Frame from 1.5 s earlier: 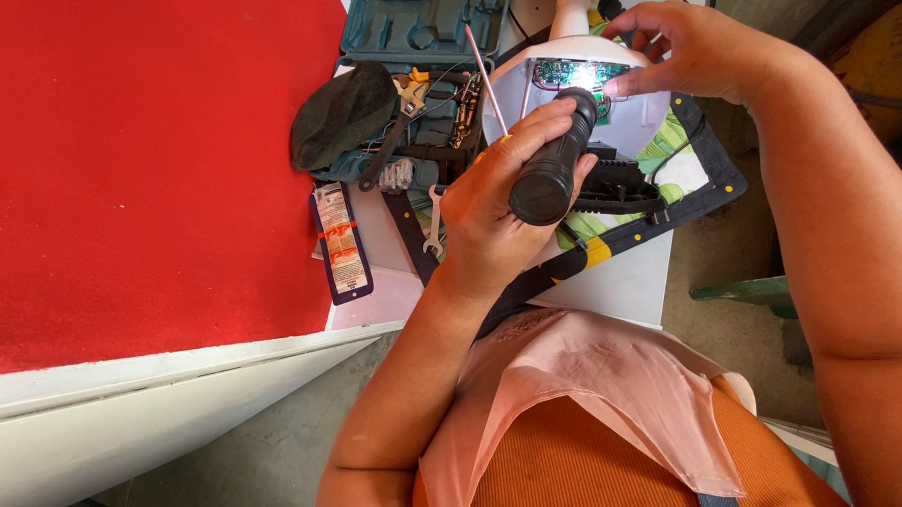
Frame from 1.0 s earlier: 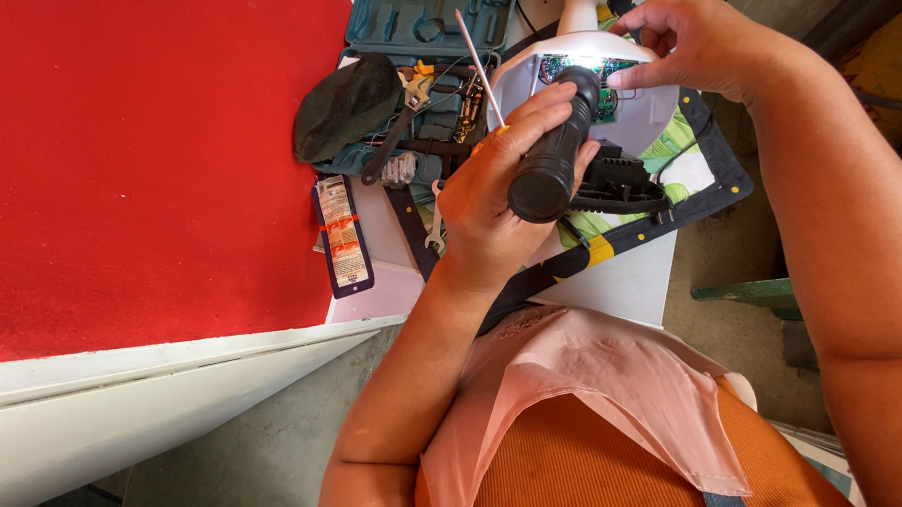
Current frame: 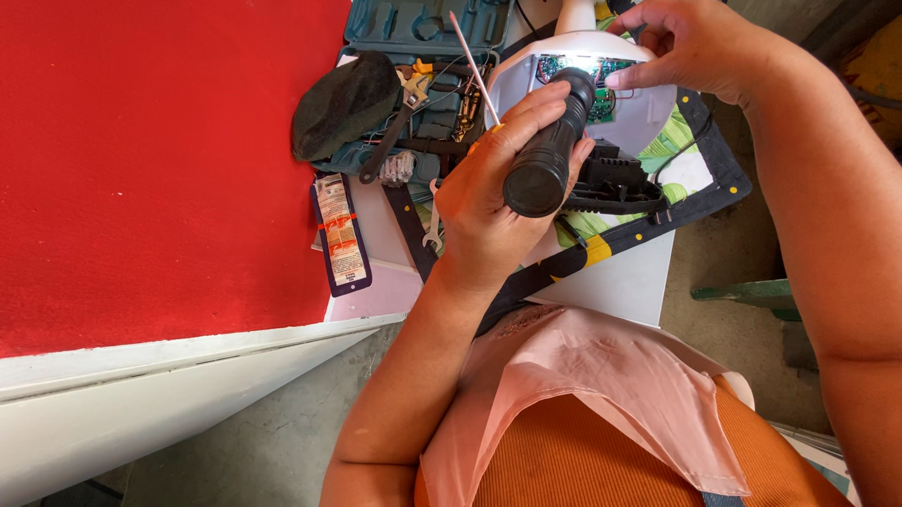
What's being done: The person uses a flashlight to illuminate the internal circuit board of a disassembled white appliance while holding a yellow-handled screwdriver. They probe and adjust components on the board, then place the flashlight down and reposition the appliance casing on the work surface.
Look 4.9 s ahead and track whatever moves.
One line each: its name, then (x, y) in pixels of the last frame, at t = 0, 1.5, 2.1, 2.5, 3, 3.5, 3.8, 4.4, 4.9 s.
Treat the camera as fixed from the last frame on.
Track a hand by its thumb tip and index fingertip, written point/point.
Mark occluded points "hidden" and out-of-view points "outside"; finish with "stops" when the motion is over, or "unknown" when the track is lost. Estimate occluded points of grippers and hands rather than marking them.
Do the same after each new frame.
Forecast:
black flashlight: (550, 144) (537, 135) (535, 131) (532, 133) (531, 133) (532, 132) (539, 131) (535, 136) (500, 125)
small yellow-handled screwdriver: (495, 118) (484, 109) (482, 107) (475, 111) (476, 111) (477, 111) (482, 109) (478, 112) (435, 91)
white electric fan with open base: (578, 62) (584, 58) (588, 58) (587, 68) (586, 66) (588, 66) (590, 65) (589, 73) (584, 110)
left hand: (592, 146)/(556, 101) (578, 136)/(540, 100) (578, 134)/(537, 98) (569, 135)/(531, 101) (567, 136)/(532, 100) (570, 136)/(535, 99) (574, 135)/(538, 98) (570, 133)/(533, 91) (550, 125)/(501, 73)
right hand: (617, 90)/(610, 37) (592, 51)/(603, 34) (597, 52)/(599, 39) (585, 57)/(582, 44) (579, 68)/(578, 43) (578, 68)/(579, 42) (581, 67)/(581, 41) (584, 78)/(586, 46) (565, 172)/(575, 116)

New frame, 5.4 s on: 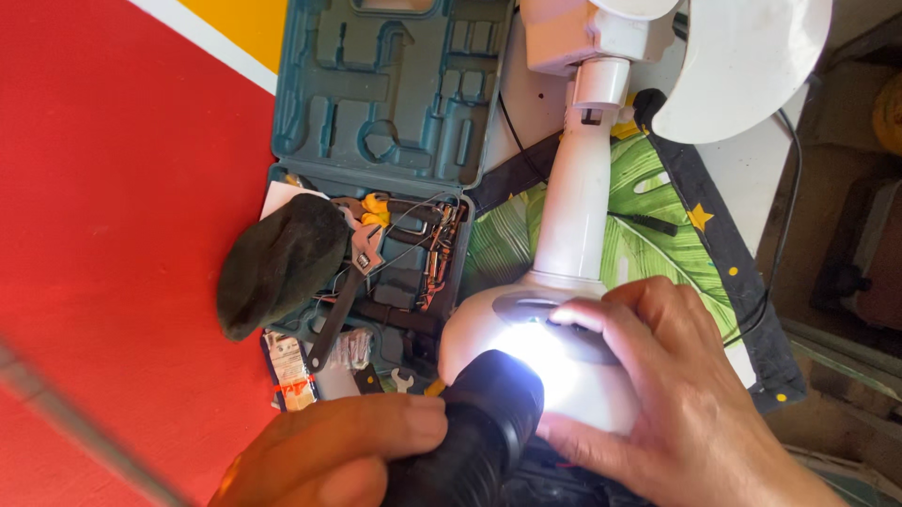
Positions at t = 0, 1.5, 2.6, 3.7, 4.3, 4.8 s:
black flashlight: (465, 451) (473, 337) (644, 496) outside (651, 505) (660, 503)
small yellow-handled screwdriver: (120, 462) (267, 321) (467, 336) (510, 234) (526, 255) (513, 242)
white electric fan with open base: (561, 289) (559, 247) (580, 253) stops
left hand: (393, 487)/(375, 449) (496, 388)/(416, 295) (496, 321)/(496, 293) (534, 228)/(527, 218) (544, 251)/(540, 232) (537, 236)/(528, 222)
right hand: (550, 434)/(571, 314) (578, 373)/(580, 270) (590, 425)/(632, 452) (575, 461)/(610, 499) (583, 442)/(627, 477) (589, 438)/(632, 469)

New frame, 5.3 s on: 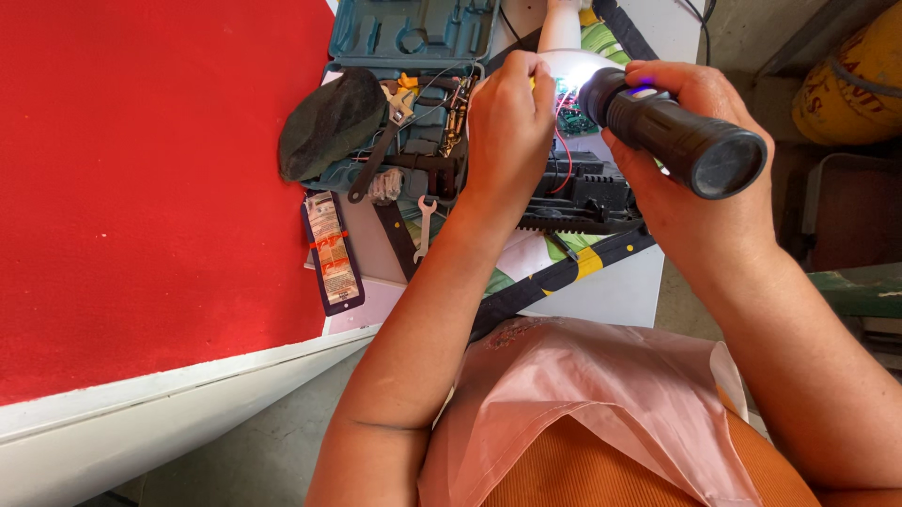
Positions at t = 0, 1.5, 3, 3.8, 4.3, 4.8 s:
black flashlight: (671, 132) (667, 130) (632, 160) (644, 165) (629, 178) (631, 177)
small yellow-handled screwdriver: (533, 83) (533, 92) (528, 87) (537, 98) (538, 111) (517, 91)
left hand: (544, 63)/(538, 68) (545, 62)/(539, 86) (549, 70)/(537, 75) (557, 84)/(552, 72) (558, 103)/(563, 67) (545, 75)/(541, 69)
right hand: (613, 138)/(638, 89) (606, 131)/(633, 86) (591, 148)/(619, 103) (597, 156)/(632, 111) (584, 164)/(618, 125) (590, 164)/(623, 123)

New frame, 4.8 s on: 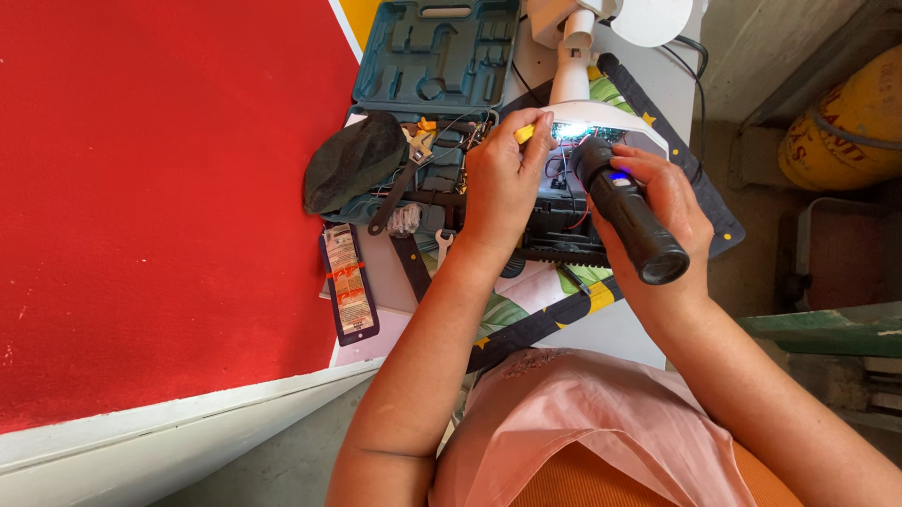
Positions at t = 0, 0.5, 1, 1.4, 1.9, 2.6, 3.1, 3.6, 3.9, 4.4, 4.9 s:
black flashlight: (629, 211) (622, 213) (623, 216) (621, 212) (627, 191) (630, 196) (646, 187) (636, 189) (628, 190) (624, 193) (630, 198)
small yellow-handled screwdriver: (526, 134) (535, 141) (541, 147) (535, 146) (541, 144) (558, 143) (549, 146) (525, 141) (528, 152) (534, 156) (544, 168)
left hand: (550, 121)/(547, 115) (555, 128)/(552, 123) (561, 137)/(557, 127) (560, 131)/(547, 126) (558, 140)/(554, 123) (574, 138)/(563, 127) (565, 142)/(558, 127) (550, 133)/(545, 125) (553, 142)/(548, 133) (561, 146)/(553, 143) (563, 167)/(563, 152)
right hand: (592, 199)/(621, 164) (587, 201)/(613, 165) (583, 206)/(609, 164) (582, 202)/(615, 170) (591, 185)/(626, 157) (593, 190)/(622, 154) (605, 182)/(637, 152) (599, 182)/(630, 146) (592, 184)/(623, 144) (582, 190)/(612, 148) (584, 194)/(615, 159)

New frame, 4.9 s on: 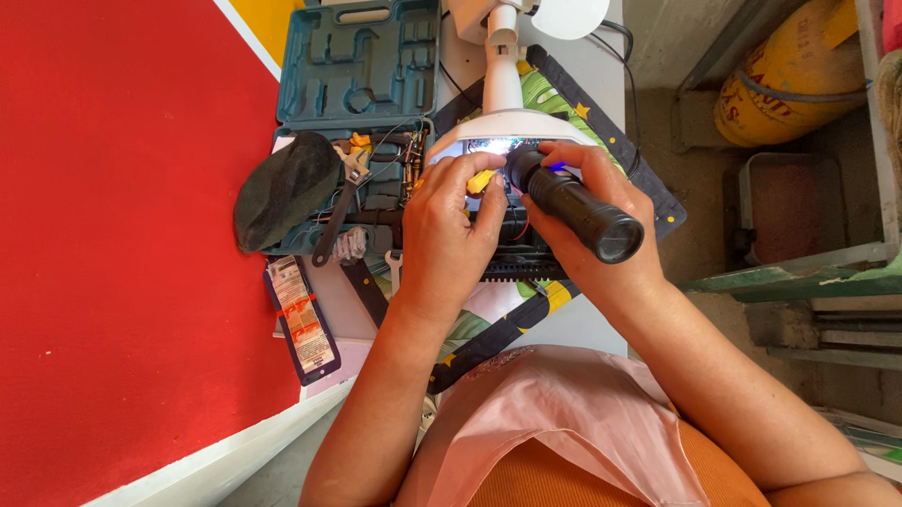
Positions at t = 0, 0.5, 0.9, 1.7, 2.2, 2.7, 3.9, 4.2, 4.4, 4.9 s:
black flashlight: (572, 203) (584, 211) (586, 211) (573, 220) (591, 205) (582, 197) (598, 198) (600, 195) (603, 194) (591, 204)
small yellow-handled screwdriver: (481, 182) (486, 185) (464, 176) (442, 158) (477, 143) (494, 136) (480, 155) (485, 147) (487, 150) (464, 196)
left hand: (499, 179)/(497, 162) (509, 181)/(496, 179) (480, 172)/(458, 137) (456, 159)/(441, 150) (492, 142)/(473, 131) (498, 133)/(490, 126) (491, 154)/(476, 134) (491, 148)/(483, 131) (495, 149)/(483, 134) (500, 207)/(487, 165)
right hand: (526, 203)/(552, 165) (532, 208)/(548, 168) (534, 211)/(551, 169) (534, 214)/(558, 187) (550, 207)/(575, 171) (538, 197)/(564, 160) (553, 197)/(577, 159) (552, 197)/(576, 160) (552, 194)/(579, 157) (554, 206)/(571, 171)

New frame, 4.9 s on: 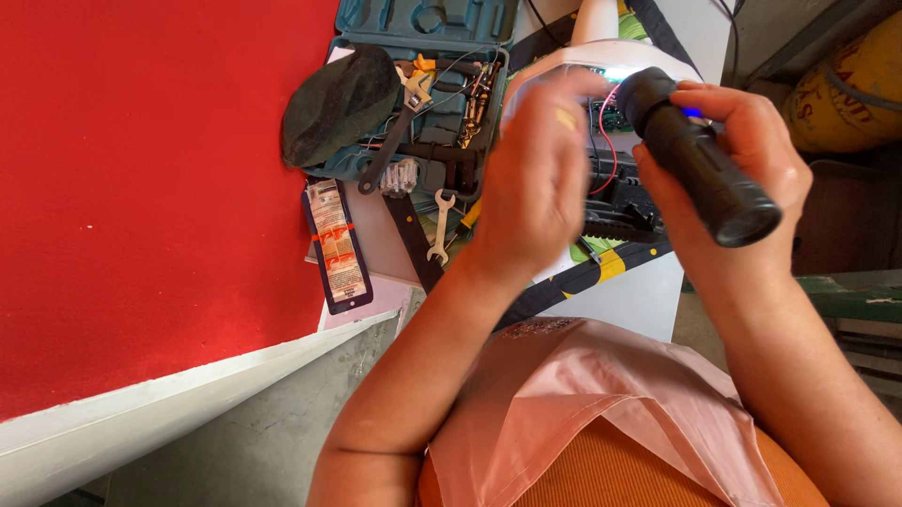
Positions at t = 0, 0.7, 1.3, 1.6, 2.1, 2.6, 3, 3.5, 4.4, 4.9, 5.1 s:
black flashlight: (696, 155) (610, 179) (544, 175) (548, 171) (550, 170) (537, 159) (536, 155) (536, 153) (604, 207) (651, 198) (684, 177)
small yellow-handled screwdriver: (565, 120) (593, 51) (610, 6) hidden hidden hidden hidden (632, 10) (573, 142) (538, 221) (479, 234)
white electric fan with open base: (600, 55) (600, 55) (582, 62) (580, 58) (570, 62) (570, 60) (573, 60) (601, 68) (609, 64) stops
left hand: (601, 140)/(605, 84) (608, 208)/(618, 143) (575, 181)/(561, 126) (576, 178)/(562, 124) (580, 174)/(561, 121) (569, 165)/(550, 112) (570, 160)/(548, 111) (570, 159)/(547, 112) (631, 220)/(625, 158) (591, 224)/(591, 146) (533, 183)/(525, 147)
right hand: (648, 154)/(684, 113) (606, 190)/(604, 137) (617, 76)/(606, 43) (622, 66)/(610, 43) (622, 64)/(609, 45) (634, 63)/(617, 37) (626, 68)/(618, 46) (625, 91)/(623, 45) (614, 195)/(606, 142) (615, 179)/(646, 135) (643, 165)/(682, 115)

